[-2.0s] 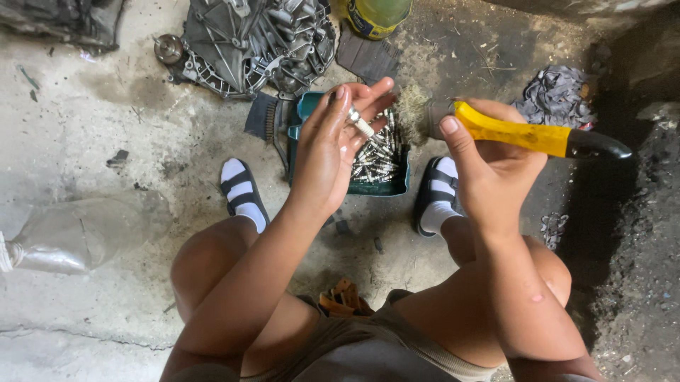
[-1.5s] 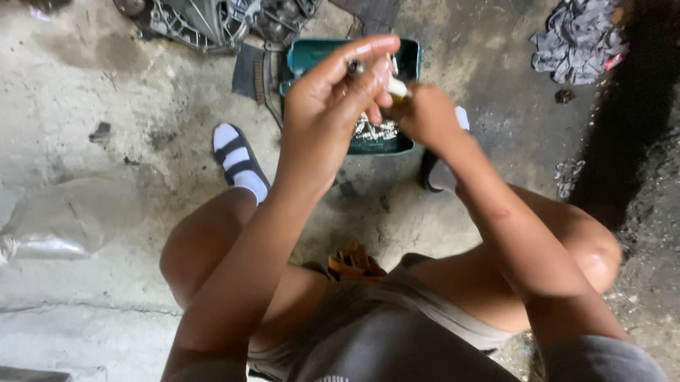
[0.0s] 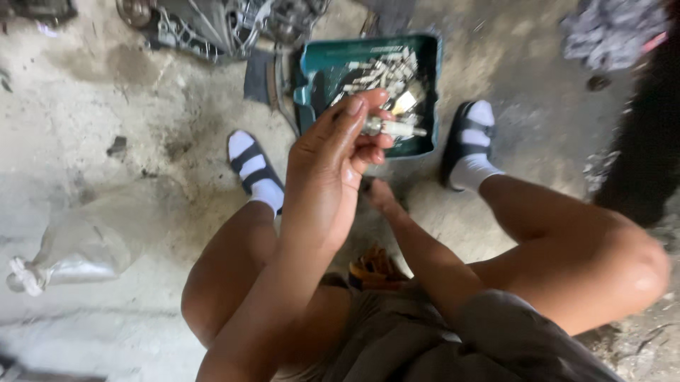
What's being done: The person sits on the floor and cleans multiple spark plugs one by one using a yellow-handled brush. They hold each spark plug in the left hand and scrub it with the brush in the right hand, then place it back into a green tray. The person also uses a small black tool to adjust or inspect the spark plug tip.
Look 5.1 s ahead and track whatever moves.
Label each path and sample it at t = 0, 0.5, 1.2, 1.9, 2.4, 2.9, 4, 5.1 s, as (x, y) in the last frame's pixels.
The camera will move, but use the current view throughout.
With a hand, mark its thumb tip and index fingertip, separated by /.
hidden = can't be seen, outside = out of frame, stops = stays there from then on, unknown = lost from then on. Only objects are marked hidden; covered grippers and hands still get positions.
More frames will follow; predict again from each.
white ceramic spark plug: (382, 126) (402, 96) (433, 148) (426, 158) (409, 140) (413, 134) (427, 157) (410, 136)
small black piece of sandpaper: (367, 186) (540, 132) (513, 179) (525, 189) (653, 186) (657, 223) (520, 193) (488, 185)
left hand: (349, 112)/(376, 99) (381, 92)/(412, 69) (414, 166)/(429, 123) (433, 174)/(440, 134) (401, 152)/(409, 126) (405, 142)/(413, 120) (426, 174)/(431, 134) (409, 147)/(413, 129)
right hand: (358, 185)/(361, 172) (499, 75)/(499, 63) (471, 166)/(468, 152) (467, 156)/(470, 141) (543, 118)/(500, 93) (600, 101)/(496, 121) (459, 143)/(459, 120) (437, 144)/(451, 140)

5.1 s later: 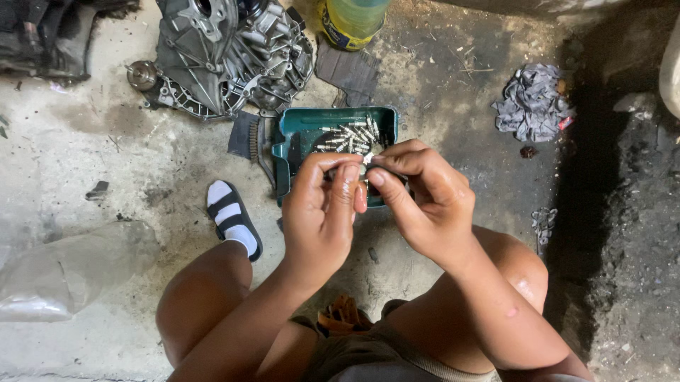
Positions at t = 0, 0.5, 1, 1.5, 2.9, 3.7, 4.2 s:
white ceramic spark plug: (359, 170) (379, 174) (377, 171) (384, 170) (377, 178) (366, 160) (384, 171)
small black piece of sandpaper: (387, 173) (399, 160) (445, 151) (418, 173) (412, 189) (421, 176) (414, 181)
left hand: (358, 178)/(362, 165) (378, 186)/(374, 175) (362, 174)/(372, 160) (380, 186)/(384, 156) (374, 183)/(378, 177) (349, 170)/(356, 155) (372, 191)/(375, 165)
right hand: (379, 175)/(391, 172) (390, 161)/(400, 163) (454, 139)/(452, 140) (413, 173)/(418, 167) (397, 180)/(407, 177) (416, 178)/(418, 171) (407, 182)/(416, 171)

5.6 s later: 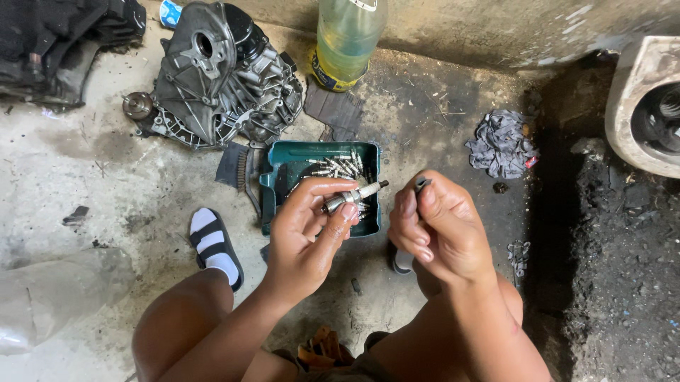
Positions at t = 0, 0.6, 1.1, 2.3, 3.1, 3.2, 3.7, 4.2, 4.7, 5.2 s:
white ceramic spark plug: (355, 195) (354, 194) (357, 212) (355, 222) (365, 223) (363, 216) (366, 212) (367, 208) (363, 203) (366, 196)
small black piece of sandpaper: (422, 187) (423, 196) (395, 206) (379, 210) (379, 221) (379, 216) (379, 215) (382, 206) (373, 207) (376, 194)
left hand: (350, 211)/(352, 189) (349, 210)/(352, 189) (358, 208)/(353, 217) (372, 231)/(363, 212) (364, 227)/(356, 236) (359, 221)/(351, 230) (366, 211)/(354, 225) (369, 216)/(366, 210) (361, 201)/(354, 211) (373, 216)/(365, 211)
right hand: (432, 189)/(414, 210) (444, 203)/(404, 196) (387, 218)/(384, 200) (386, 216)/(379, 199) (378, 221)/(387, 227) (375, 220)/(381, 222) (384, 216)/(388, 218) (393, 202)/(388, 207) (375, 207)/(375, 206) (381, 198)/(382, 197)

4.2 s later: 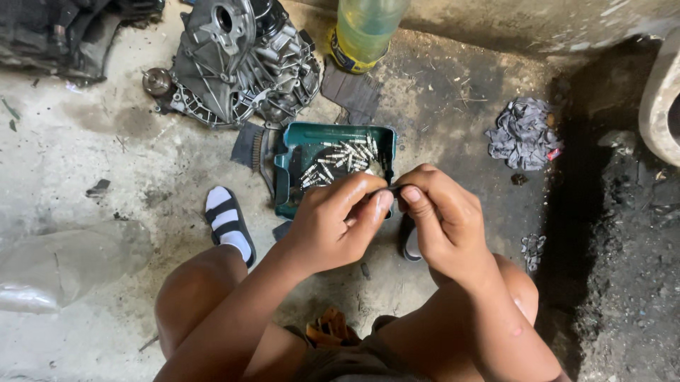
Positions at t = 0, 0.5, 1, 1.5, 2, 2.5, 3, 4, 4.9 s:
white ceramic spark plug: (382, 192) (379, 188) (382, 180) (388, 186) (362, 167) (365, 174) (327, 173) (368, 172) (380, 181)
small black piece of sandpaper: (397, 191) (389, 192) (393, 179) (398, 185) (373, 166) (384, 166) (380, 170) (383, 169) (398, 170)
left hand: (384, 200)/(382, 194) (376, 185)/(368, 195) (388, 201)/(380, 195) (383, 194)/(378, 194) (366, 168)/(365, 191) (373, 177)/(370, 175) (326, 151)/(343, 142) (361, 169)/(365, 169) (381, 190)/(376, 170)
right hand: (409, 188)/(403, 193) (391, 192)/(391, 191) (397, 184)/(398, 182) (399, 187)/(406, 188) (388, 194)/(384, 159) (395, 176)/(389, 159) (390, 169)/(386, 167) (391, 175)/(387, 166) (400, 168)/(405, 166)

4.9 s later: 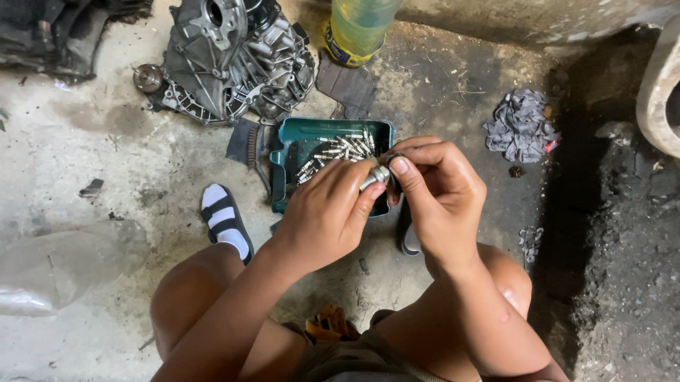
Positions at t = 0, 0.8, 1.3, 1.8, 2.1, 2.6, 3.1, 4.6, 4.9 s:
white ceramic spark plug: (376, 177) (367, 170) (371, 173) (371, 179) (374, 181) (363, 170) (368, 177) (378, 186) (379, 188)
small black piece of sandpaper: (394, 166) (382, 163) (389, 167) (383, 166) (384, 164) (379, 168) (381, 165) (394, 172) (391, 172)
left hand: (377, 186)/(372, 166) (365, 176)/(365, 174) (361, 178)/(365, 173) (371, 184)/(364, 176) (379, 187)/(365, 181) (357, 173)/(358, 176) (360, 176)/(357, 191) (371, 195)/(369, 181) (380, 196)/(375, 177)
right hand: (397, 163)/(401, 161) (389, 167)/(399, 168) (393, 169)/(400, 168) (386, 169)/(396, 169) (388, 163)/(398, 163) (382, 174)/(391, 179) (384, 171)/(396, 175) (403, 171)/(409, 175) (395, 173)/(405, 178)

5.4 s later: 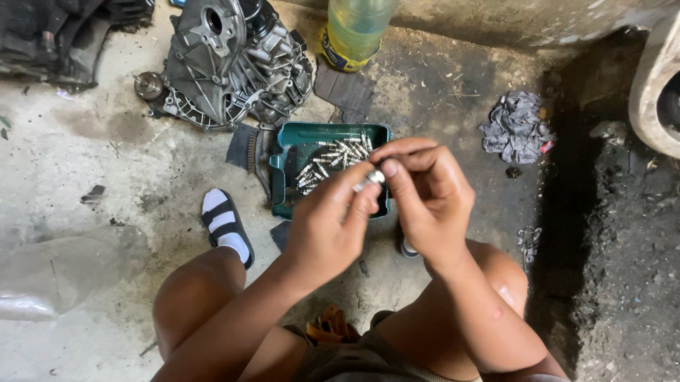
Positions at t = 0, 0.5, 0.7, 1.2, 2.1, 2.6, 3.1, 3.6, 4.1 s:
white ceramic spark plug: (372, 178) (366, 168) (382, 182) (368, 168) (370, 175) (368, 169) (379, 169) (388, 174) (382, 167)
small black piece of sandpaper: (384, 164) (383, 159) (393, 154) (385, 165) (385, 162) (382, 158) (394, 151) stops
left hand: (373, 191)/(374, 164) (370, 184)/(372, 155) (381, 196)/(380, 162) (353, 176)/(373, 158) (368, 186)/(369, 160) (366, 180)/(369, 159) (373, 176)/(376, 152) (387, 181)/(387, 152) (378, 177)/(380, 149)
right hand: (392, 166)/(401, 170) (390, 163)/(399, 167) (395, 153)/(401, 158) (390, 166)/(394, 162) (388, 165)/(401, 169) (386, 160)/(398, 168) (393, 149)/(402, 159) (400, 147)/(412, 155) (399, 150)/(411, 158)

